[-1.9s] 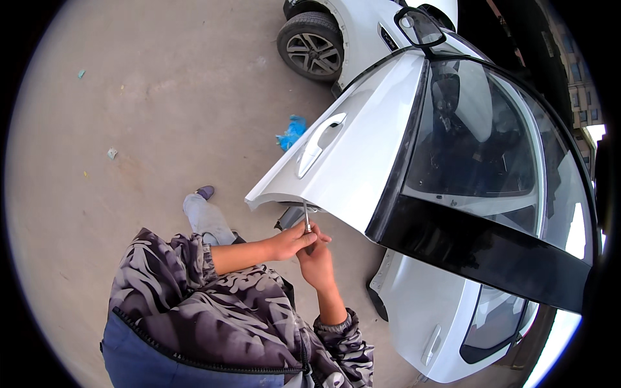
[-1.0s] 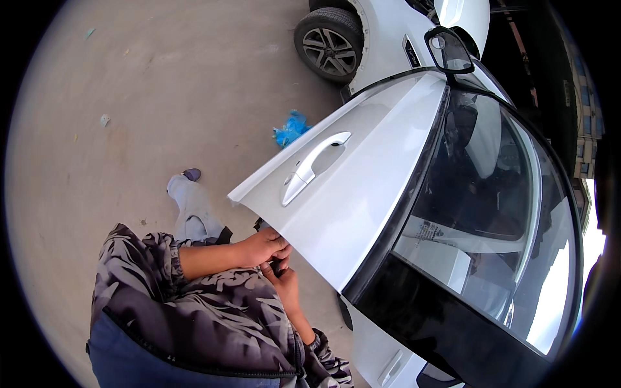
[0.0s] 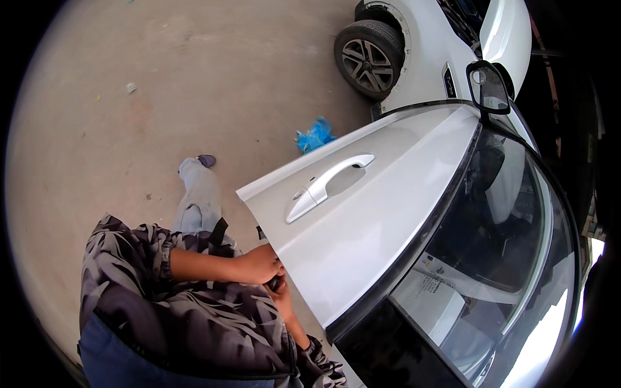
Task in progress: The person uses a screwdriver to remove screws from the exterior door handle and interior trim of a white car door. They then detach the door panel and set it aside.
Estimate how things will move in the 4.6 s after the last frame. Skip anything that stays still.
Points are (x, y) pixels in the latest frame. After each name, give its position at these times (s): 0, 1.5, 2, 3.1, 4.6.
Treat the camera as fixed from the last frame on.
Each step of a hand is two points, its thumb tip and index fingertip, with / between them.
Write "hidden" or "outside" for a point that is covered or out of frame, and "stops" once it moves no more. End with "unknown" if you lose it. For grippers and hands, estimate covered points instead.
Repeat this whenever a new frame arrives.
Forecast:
screwdriver with dark handle: (274, 282) hidden hidden (239, 300) (218, 318)
left hand: (283, 260)/(288, 260) (293, 294)/(298, 289) (287, 288)/(288, 291) (240, 285)/(241, 287) (222, 285)/(222, 281)
right hand: (259, 283)/(268, 272) (271, 306)/(285, 294) (262, 303)/(269, 295) (222, 297)/(221, 300) (207, 318)/(203, 320)

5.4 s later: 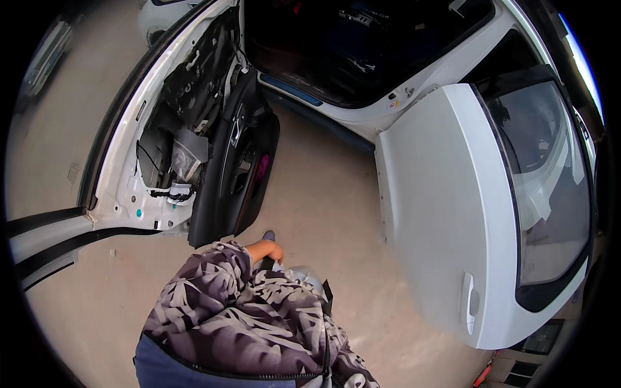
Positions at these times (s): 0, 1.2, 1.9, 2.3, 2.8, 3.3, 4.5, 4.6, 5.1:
screwdriver with dark handle: hidden (338, 167) (341, 98) (370, 59) (360, 62) (361, 55) (377, 59) stops
left hand: (273, 258)/(281, 264) (271, 222)/(270, 223) (260, 203)/(259, 206) (266, 188)/(264, 191) (274, 181)/(274, 187) (276, 180)/(276, 186) (266, 191)/(266, 192) (266, 194)/(267, 195) (275, 211)/(274, 214)
right hand: (324, 312)/(324, 315) (343, 178)/(344, 179) (337, 117)/(336, 117) (361, 63)/(362, 64) (359, 63)/(356, 66) (364, 60)/(362, 61) (381, 81)/(380, 83) stops

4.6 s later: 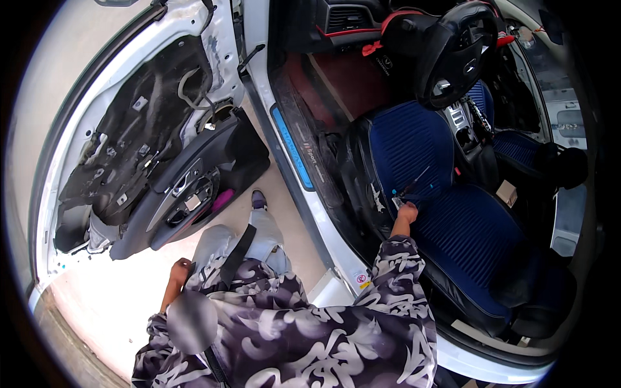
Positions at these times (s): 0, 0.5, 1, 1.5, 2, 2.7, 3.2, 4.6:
flat metal pry tool: hidden hidden (447, 192) (249, 172) (101, 262) (71, 250) (73, 242) (75, 242)
left hand: (189, 266)/(191, 266) (183, 290)/(183, 290) (190, 281)/(193, 280) (192, 262)/(194, 260) (156, 287)/(160, 284) (137, 281)/(140, 279) (132, 281)/(135, 278) (75, 246)/(82, 245)
right hand: (408, 202)/(406, 204) (406, 202)/(408, 198) (444, 187)/(448, 183) (253, 182)/(251, 177) (108, 267)/(100, 258) (74, 254)/(72, 246) (75, 246)/(77, 240) (75, 248)/(80, 243)

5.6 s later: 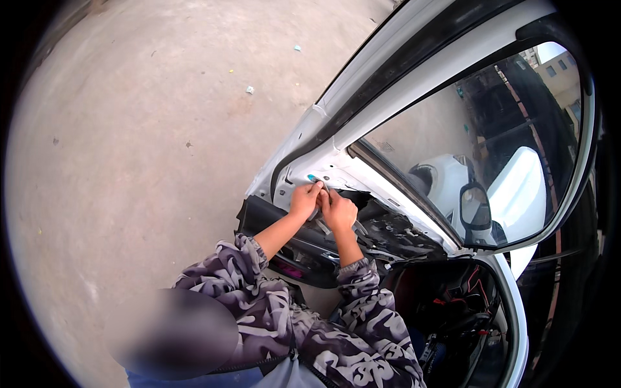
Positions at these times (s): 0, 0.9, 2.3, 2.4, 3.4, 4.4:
flat metal pry tool: (325, 190) (271, 197) (278, 187) (276, 188) (275, 183) (287, 192)
left hand: (320, 183)/(322, 195) (251, 215)/(249, 223) (245, 196)/(243, 196) (245, 199)/(244, 198) (246, 192)/(249, 189) (263, 222)/(267, 224)
right hand: (323, 192)/(330, 199) (284, 190)/(269, 196) (293, 184)/(273, 187) (292, 184)/(274, 186) (292, 181)/(273, 180) (292, 186)/(279, 196)

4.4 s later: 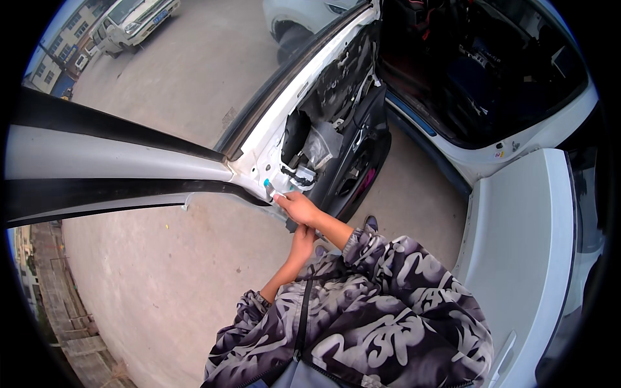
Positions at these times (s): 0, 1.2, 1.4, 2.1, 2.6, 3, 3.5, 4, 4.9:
flat metal pry tool: (280, 199) (281, 197) (279, 197) (280, 206) (276, 211) (271, 213) (306, 225) (323, 198) (299, 165)
left hand: (311, 225)/(313, 220) (303, 219)/(302, 219) (293, 212)/(294, 213) (309, 232)/(311, 232) (288, 239)/(290, 240) (278, 237)/(279, 240) (310, 234)/(311, 234) (303, 226)/(299, 231) (283, 191)/(288, 189)
right hand: (275, 196)/(285, 210) (275, 192)/(286, 207) (272, 188)/(281, 205) (275, 197)/(285, 214) (270, 196)/(274, 215) (268, 195)/(269, 216) (285, 203)/(290, 213) (353, 169)/(343, 172) (318, 157)/(328, 154)

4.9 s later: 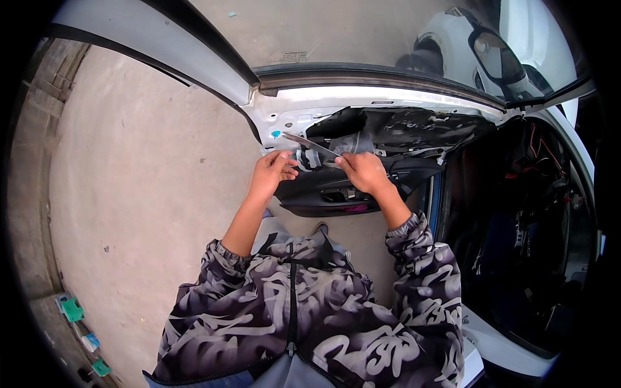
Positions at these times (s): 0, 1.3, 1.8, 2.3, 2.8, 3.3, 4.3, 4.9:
flat metal pry tool: (318, 148) (307, 135) (306, 142) (305, 135) (314, 147) (317, 209) (319, 153) (319, 148)
left hand: (285, 153)/(291, 155) (317, 127)/(319, 130) (315, 135)/(316, 140) (314, 131)/(313, 129) (318, 139)/(320, 143) (251, 214)/(247, 206) (329, 161)/(326, 150) (320, 143)/(321, 151)
right hand: (338, 160)/(347, 166) (333, 143)/(342, 147) (330, 155)/(342, 165) (329, 146)/(336, 145) (334, 157)/(342, 157) (334, 216)/(340, 218) (340, 159)/(326, 151) (335, 156)/(325, 150)

